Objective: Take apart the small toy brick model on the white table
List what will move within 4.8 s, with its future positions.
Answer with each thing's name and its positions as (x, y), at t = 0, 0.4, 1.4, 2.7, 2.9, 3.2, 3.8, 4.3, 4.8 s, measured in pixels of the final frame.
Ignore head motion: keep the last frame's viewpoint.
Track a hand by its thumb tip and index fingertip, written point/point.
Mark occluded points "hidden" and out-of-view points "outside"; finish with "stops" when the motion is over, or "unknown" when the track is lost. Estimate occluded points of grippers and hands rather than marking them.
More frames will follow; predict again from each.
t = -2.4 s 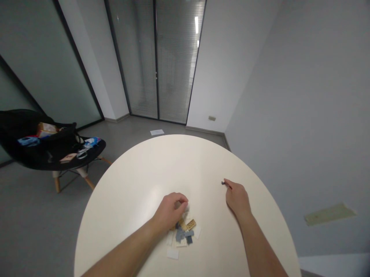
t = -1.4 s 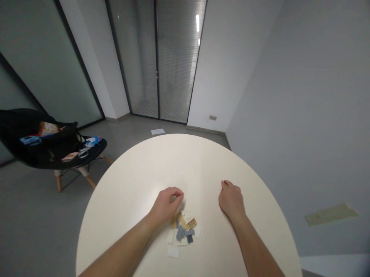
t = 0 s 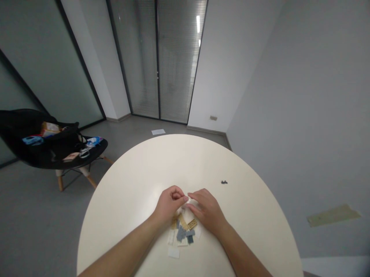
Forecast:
small white brick piece: (188, 199) (189, 199) (232, 185) (233, 181) stops
thin tan brick strip: hidden hidden (174, 220) (176, 216) (176, 218) (176, 216) (176, 211) (182, 204) (186, 199)
left hand: (190, 197)/(183, 198) (190, 198)/(186, 199) (185, 197)/(184, 199) (176, 221)/(177, 210) (175, 232)/(178, 214) (174, 225)/(177, 214) (173, 214)/(176, 212) (184, 202)/(178, 200) (187, 203)/(183, 200)
right hand: (189, 205)/(188, 196) (191, 200)/(189, 200) (235, 185)/(234, 186) (237, 187)/(234, 181) (235, 185)/(231, 182) (206, 194)/(199, 192) (202, 196)/(195, 194) (187, 207)/(184, 204) (193, 202)/(186, 200)

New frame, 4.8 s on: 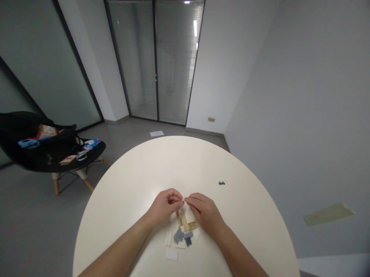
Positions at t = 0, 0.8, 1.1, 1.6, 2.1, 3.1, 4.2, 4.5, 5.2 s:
thin tan brick strip: (184, 200) (222, 181) (234, 184) stops
thin tan brick strip: (177, 215) (177, 215) (177, 215) (177, 215) (177, 215) (175, 216) (174, 216) (180, 208) (182, 205)
left hand: (185, 204)/(181, 202) (181, 201)/(180, 202) (181, 201)/(179, 203) (181, 202)/(180, 203) (176, 209)/(178, 210) (176, 221)/(175, 215) (170, 218)/(170, 218) (177, 211)/(174, 210) (179, 206)/(179, 205)
right hand: (190, 203)/(183, 202) (226, 184)/(223, 182) (239, 189)/(237, 187) (238, 188)/(236, 187) (240, 190)/(237, 186) (239, 189)/(236, 184) (194, 201)/(191, 199) (184, 212)/(181, 210) (187, 207)/(183, 208)

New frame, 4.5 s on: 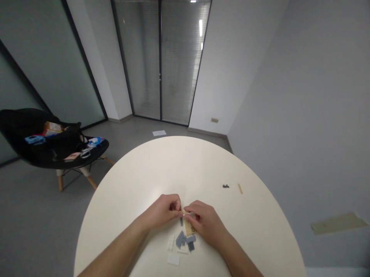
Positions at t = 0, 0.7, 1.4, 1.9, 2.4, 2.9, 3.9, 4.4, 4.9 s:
thin tan brick strip: (183, 212) (186, 209) (240, 189) stops
narrow grey brick strip: (191, 239) (191, 239) (191, 239) (191, 239) (191, 239) (191, 239) (191, 239) (191, 239) (195, 247)
left hand: (180, 214)/(176, 213) (182, 209)/(182, 208) (182, 204)/(182, 206) (181, 204)/(181, 206) (181, 204)/(182, 207) (181, 205)/(182, 208) (183, 223)/(182, 223) (186, 252)/(190, 237) (186, 242)/(191, 244)
right hand: (187, 215)/(184, 213) (191, 211)/(186, 212) (242, 190)/(242, 192) (241, 192)/(241, 193) (242, 192)/(242, 191) (243, 192)/(242, 193) (243, 191)/(243, 192) (243, 188)/(243, 191) (234, 187)/(233, 187)

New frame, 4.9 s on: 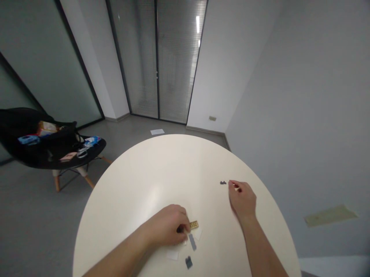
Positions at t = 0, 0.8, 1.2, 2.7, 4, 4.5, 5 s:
narrow grey brick strip: (193, 242) (190, 209) (189, 208) (219, 186) (215, 188) stops
short wide tan brick plate: (194, 225) (194, 225) (194, 225) (194, 225) (194, 223) (191, 202) (187, 196)
left hand: (184, 237)/(189, 239) (186, 213)/(188, 214) (182, 212)/(186, 212) (177, 202)/(180, 203) (194, 225)/(193, 226) (189, 202)/(188, 206) (187, 195)/(186, 197)
right hand: (231, 183)/(230, 183) (194, 205)/(195, 210) (189, 211)/(190, 208) (219, 188)/(219, 189) (216, 190)/(216, 193) (213, 187)/(213, 186) (190, 205)/(188, 193)

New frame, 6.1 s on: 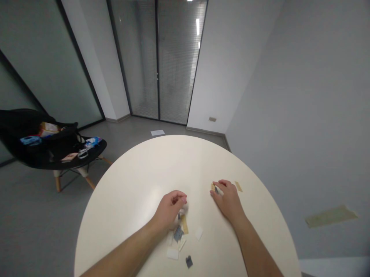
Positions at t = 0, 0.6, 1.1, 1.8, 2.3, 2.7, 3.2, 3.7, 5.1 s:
long tan brick plate: (185, 225) (185, 225) (185, 225) (185, 227) (187, 226) (187, 225) (188, 200) (188, 203) (248, 185)
left hand: (187, 199)/(187, 199) (185, 198)/(185, 202) (181, 197)/(183, 201) (183, 217)/(190, 219) (180, 223)/(186, 229) (182, 226)/(186, 227) (187, 202)/(184, 202) (189, 206)/(185, 192) (186, 205)/(186, 195)
right hand: (213, 189)/(213, 183) (213, 192)/(212, 186) (212, 191)/(209, 190) (215, 187)/(213, 185) (210, 190)/(206, 188) (208, 191)/(204, 189) (194, 204)/(190, 197) (187, 214)/(186, 195) (247, 185)/(251, 180)

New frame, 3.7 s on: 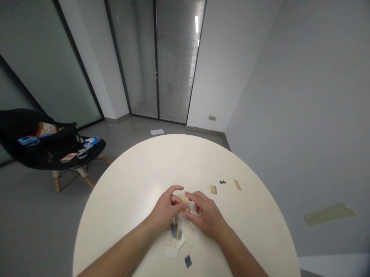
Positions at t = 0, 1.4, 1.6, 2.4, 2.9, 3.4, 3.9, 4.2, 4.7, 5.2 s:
long tan brick plate: (186, 202) (248, 183) (247, 184) stops
grey brick plate: (175, 230) (175, 230) (175, 230) (175, 230) (175, 230) (175, 230) (175, 230) (175, 230) (173, 227) (178, 219)
left hand: (188, 205)/(184, 191) (184, 204)/(185, 194) (183, 204)/(185, 194) (184, 203)/(185, 200) (185, 203)/(184, 203) (185, 203)/(184, 203) (177, 209)/(179, 212) (177, 226)/(179, 222) (176, 239)/(178, 230) (182, 212)/(179, 215)
right hand: (186, 213)/(184, 195) (246, 183)/(250, 178) unknown

